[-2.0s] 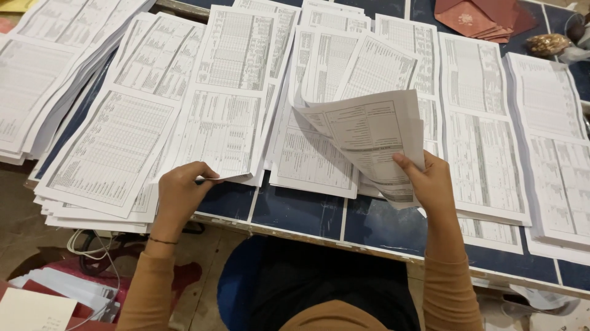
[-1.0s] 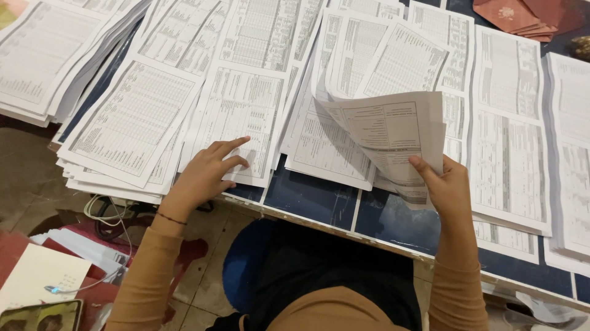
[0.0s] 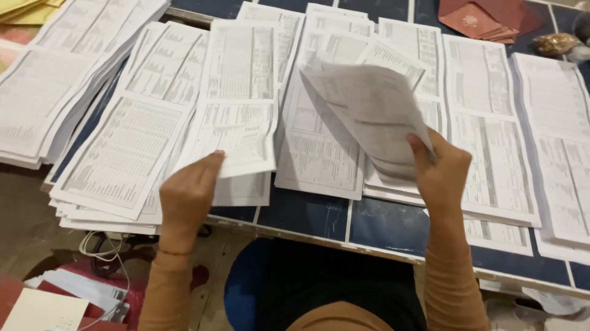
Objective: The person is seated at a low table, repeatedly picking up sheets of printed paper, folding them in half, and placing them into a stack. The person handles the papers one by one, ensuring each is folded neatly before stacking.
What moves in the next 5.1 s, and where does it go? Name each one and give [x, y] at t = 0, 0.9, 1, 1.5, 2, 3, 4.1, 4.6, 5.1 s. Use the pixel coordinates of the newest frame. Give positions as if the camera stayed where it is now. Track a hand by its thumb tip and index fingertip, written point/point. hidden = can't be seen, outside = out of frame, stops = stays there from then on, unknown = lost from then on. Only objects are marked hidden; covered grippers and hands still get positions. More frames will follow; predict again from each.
bundle of printed form sheets: [367, 106] [330, 131] [332, 129] [334, 122] [368, 202] [434, 202] [425, 215] [404, 210] [404, 213]
single printed form sheet: [240, 103] [247, 153] [249, 150] [232, 119] [215, 113] stops
left hand: [217, 165]/[221, 156] [321, 206]/[326, 208] [355, 233]/[360, 231] [236, 170]/[215, 155] [300, 168]/[302, 167] [304, 153]/[296, 144] [304, 192]/[288, 185] [300, 190]/[292, 186] [308, 194]/[298, 191]
right hand: [408, 135]/[412, 133] [343, 214]/[324, 194] [360, 204]/[331, 187] [400, 174]/[388, 162] [486, 267]/[479, 249] [578, 241]/outside [554, 259]/[564, 252] [533, 243]/[521, 250] [509, 244]/[506, 236]

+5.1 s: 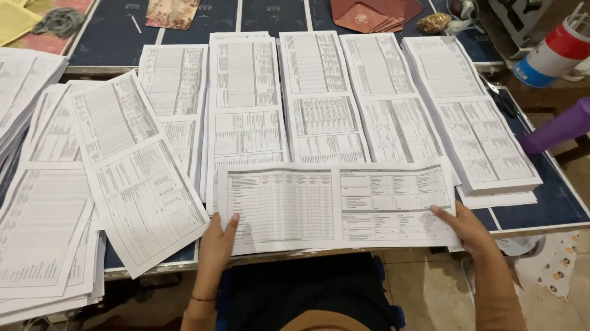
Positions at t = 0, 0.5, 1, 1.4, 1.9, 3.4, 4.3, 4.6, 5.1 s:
bundle of printed form sheets: [336, 206] [348, 176] [357, 194] [322, 199] [115, 168] [65, 186] [76, 173] stops
single printed form sheet: [129, 161] [129, 161] [129, 161] [129, 161] [129, 161] [169, 162] [181, 173] [165, 138] [170, 127]
left hand: [236, 214]/[232, 214] [221, 225]/[213, 212] [249, 230]/[244, 214] [184, 239]/[194, 245] [39, 305]/[30, 304] [20, 292]/[19, 292] [136, 250]/[133, 240] [107, 203]/[106, 192] [282, 183]/[282, 175]
right hand: [432, 207]/[433, 200] [471, 212]/[494, 190] [445, 232]/[460, 214] [419, 187]/[423, 182] [255, 179]/[245, 179] [234, 216]/[232, 222] [238, 271]/[227, 278] [262, 267]/[258, 269] [481, 181]/[484, 182]

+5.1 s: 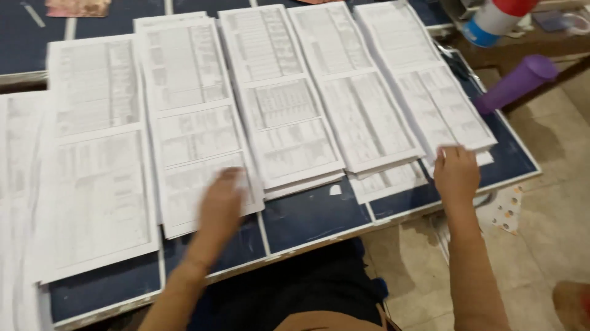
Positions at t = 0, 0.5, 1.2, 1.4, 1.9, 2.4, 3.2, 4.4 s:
bundle of printed form sheets: [419, 72] [425, 79] [405, 81] [398, 98] [389, 109] [378, 107] [330, 105] [272, 105]
left hand: [244, 189]/[242, 180] [404, 160]/[398, 137] [390, 176]/[393, 170] [387, 176]/[390, 174] [311, 176]/[306, 160] [317, 167]/[311, 145] [307, 190]/[315, 180] [217, 226]/[216, 201]
right hand: [441, 150]/[443, 150] [468, 163]/[460, 146] [422, 148]/[414, 143] [413, 179]/[405, 171] [432, 150]/[429, 146] [402, 133]/[401, 128] [333, 162]/[319, 155] [285, 137]/[287, 131]

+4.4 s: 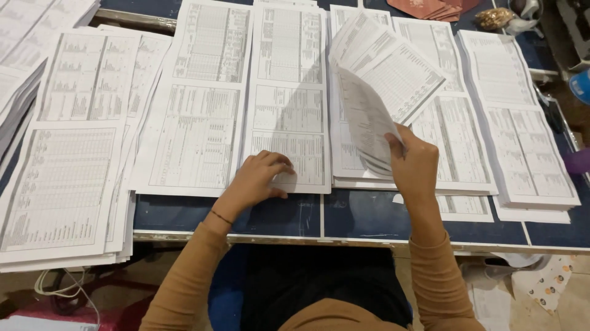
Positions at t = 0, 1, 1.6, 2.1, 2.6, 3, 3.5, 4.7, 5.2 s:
single printed form sheet: [203, 90] [203, 90] [203, 90] [203, 90] [203, 90] [203, 90] [238, 173] hidden hidden
bundle of printed form sheets: [378, 101] [379, 105] [382, 107] [334, 100] [313, 105] [307, 111] [264, 104] [351, 178] [362, 165]
left hand: [286, 197]/[291, 174] [304, 197]/[309, 169] [292, 190]/[303, 167] [289, 193]/[297, 184] [271, 195]/[278, 183] [205, 217]/[201, 177] [228, 222]/[239, 210] [218, 143]/[238, 146] [257, 118]/[250, 125]
right hand: [389, 134]/[390, 129] [400, 146]/[408, 138] [406, 146]/[413, 138] [327, 166]/[314, 154] [321, 189]/[306, 174] [344, 162]/[344, 154] [303, 142]/[285, 131] [471, 209]/[473, 201] [474, 187]/[492, 180]

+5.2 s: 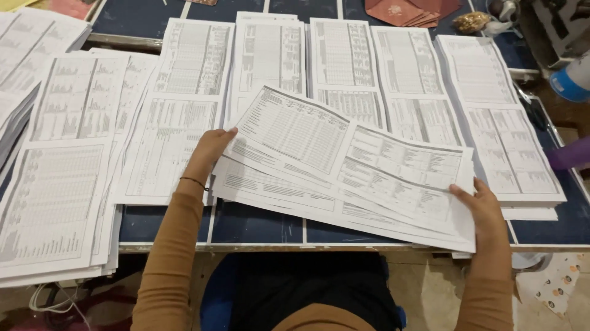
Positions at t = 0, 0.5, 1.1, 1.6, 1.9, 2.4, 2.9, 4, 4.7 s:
bundle of printed form sheets: [341, 170] [360, 151] [344, 203] [338, 229] [336, 199] [176, 141] [58, 169] [93, 138] [93, 138]
left hand: [236, 129]/[231, 136] [205, 159]/[198, 132] [221, 207]/[220, 194] [220, 212]/[215, 202] [204, 204]/[208, 208] [76, 210]/[87, 223] [7, 233]/[10, 242] [369, 163]/[371, 152] [431, 196]/[442, 185]
right hand: [452, 186]/[472, 179] [523, 206]/[541, 184] [479, 225]/[487, 219] [444, 231]/[452, 219] [448, 204]/[449, 196] [397, 199]/[392, 191] [394, 205]/[388, 197] [511, 214]/[513, 182] [536, 180]/[527, 166]

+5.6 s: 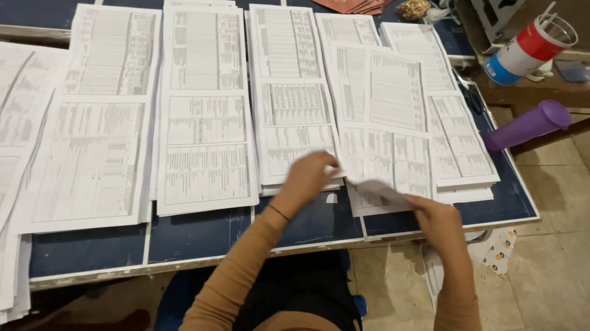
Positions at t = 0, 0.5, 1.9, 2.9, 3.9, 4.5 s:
bundle of printed form sheets: [387, 131] [385, 121] [309, 121] [311, 108] [314, 105] [233, 127]
left hand: [339, 175]/[337, 169] [300, 189]/[299, 173] [285, 206]/[285, 189] [202, 207]/[208, 186] [209, 203]/[212, 194] [204, 220]/[204, 222]
right hand: [417, 209]/[406, 201] [428, 153]/[433, 141] [316, 199]/[305, 190] [325, 143]/[327, 142] [329, 143]/[335, 133] [208, 229]/[204, 209]

